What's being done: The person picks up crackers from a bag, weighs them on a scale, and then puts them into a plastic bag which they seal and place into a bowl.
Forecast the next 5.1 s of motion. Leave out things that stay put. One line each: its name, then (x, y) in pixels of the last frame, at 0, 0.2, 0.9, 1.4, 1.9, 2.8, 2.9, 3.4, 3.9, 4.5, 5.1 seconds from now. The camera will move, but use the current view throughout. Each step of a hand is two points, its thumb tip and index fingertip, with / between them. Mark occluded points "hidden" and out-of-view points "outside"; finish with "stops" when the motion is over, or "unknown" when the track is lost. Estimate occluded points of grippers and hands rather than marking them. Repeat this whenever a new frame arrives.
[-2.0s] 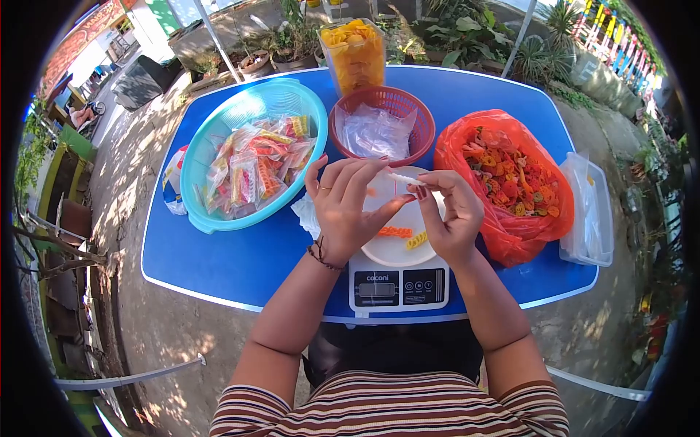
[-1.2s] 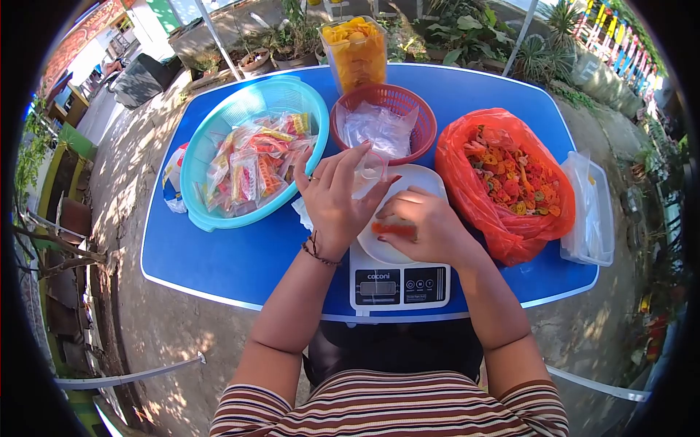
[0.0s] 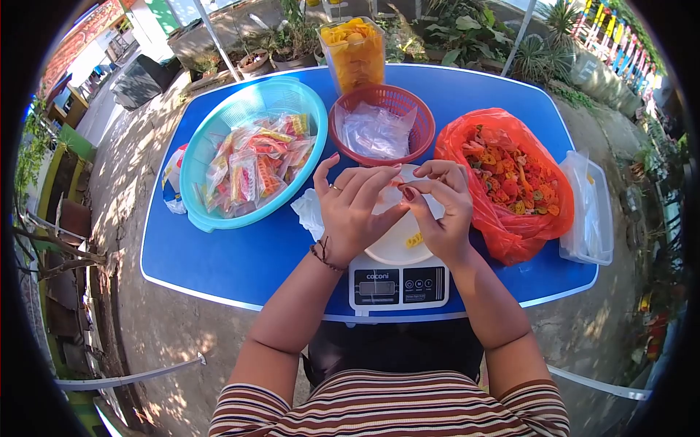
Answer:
small clear plastic bag: (392, 191) (390, 191) (376, 178) (376, 179) (382, 183) (386, 192) (387, 193) (406, 192) (402, 199) (396, 200) (376, 174)
orange lattice cracker: (398, 186) (391, 187) (372, 178) (371, 178) (374, 183) (397, 191) (399, 192) (412, 197) (405, 206) (400, 209) hidden
yellow lattice cracker: (415, 240) (415, 240) (416, 223) (397, 218) (419, 171) (384, 190) (385, 190) (399, 196) (395, 203) (390, 206) hidden
left hand: (404, 201)/(395, 171) (402, 199)/(393, 170) (399, 189)/(377, 156) (395, 185)/(375, 154) (402, 191)/(385, 160) (401, 201)/(392, 172) (400, 203)/(392, 172) (394, 184)/(393, 170) (394, 184)/(388, 180) (386, 183)/(385, 179) (361, 171)/(363, 148)
right hand: (409, 195)/(409, 188) (409, 197)/(402, 187) (414, 232)/(411, 220) (415, 206)/(411, 193) (423, 178)/(425, 168) (402, 206)/(405, 197) (399, 209)/(401, 195) (423, 181)/(428, 173) (420, 193)/(424, 190) (408, 195)/(413, 187) (386, 177)/(392, 168)

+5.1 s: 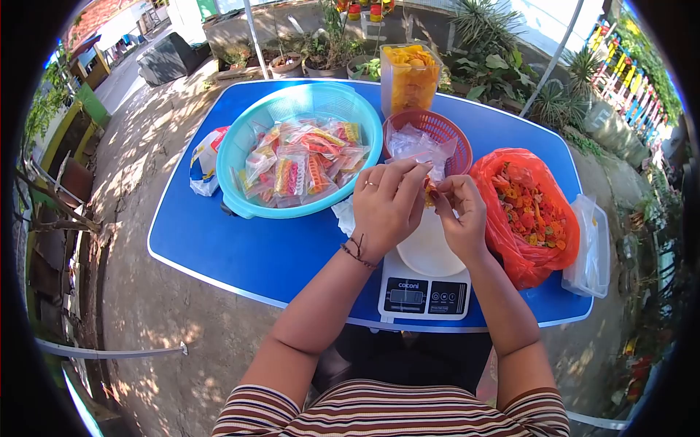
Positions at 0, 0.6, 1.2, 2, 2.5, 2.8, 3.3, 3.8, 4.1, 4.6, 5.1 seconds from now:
left hand: (417, 186)/(427, 165) (394, 168)/(381, 129) (471, 230)/(485, 216) (509, 222)/(503, 216) (509, 237)/(507, 205) (504, 236)/(509, 217) (500, 221)/(504, 194) (502, 211)/(512, 178) (526, 204)/(529, 185) (529, 235)/(531, 214) (513, 224)/(512, 209)
right hand: (433, 195)/(440, 188) (390, 156)/(382, 132) (534, 198)/(531, 190) (518, 227)/(517, 213) (535, 222)/(540, 207) (548, 217)/(550, 203) (529, 225)/(527, 213) (536, 216)/(549, 198) (519, 223)/(524, 198) (546, 218)/(551, 209) (530, 219)/(534, 192)

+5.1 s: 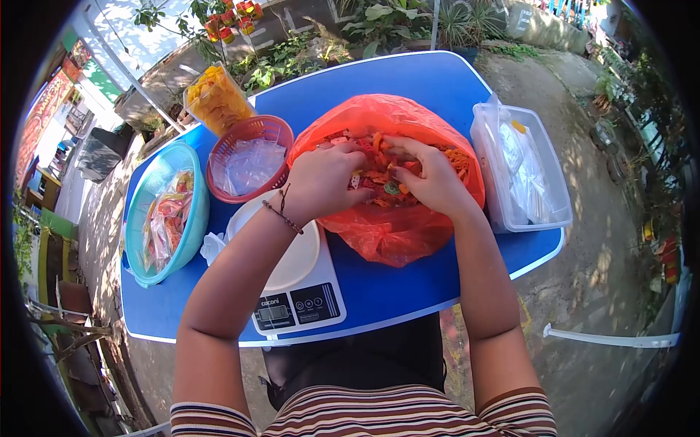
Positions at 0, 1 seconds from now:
left hand: (365, 193)/(362, 175) (351, 160)/(359, 146)
right hand: (395, 173)/(386, 139) (407, 182)/(402, 167)

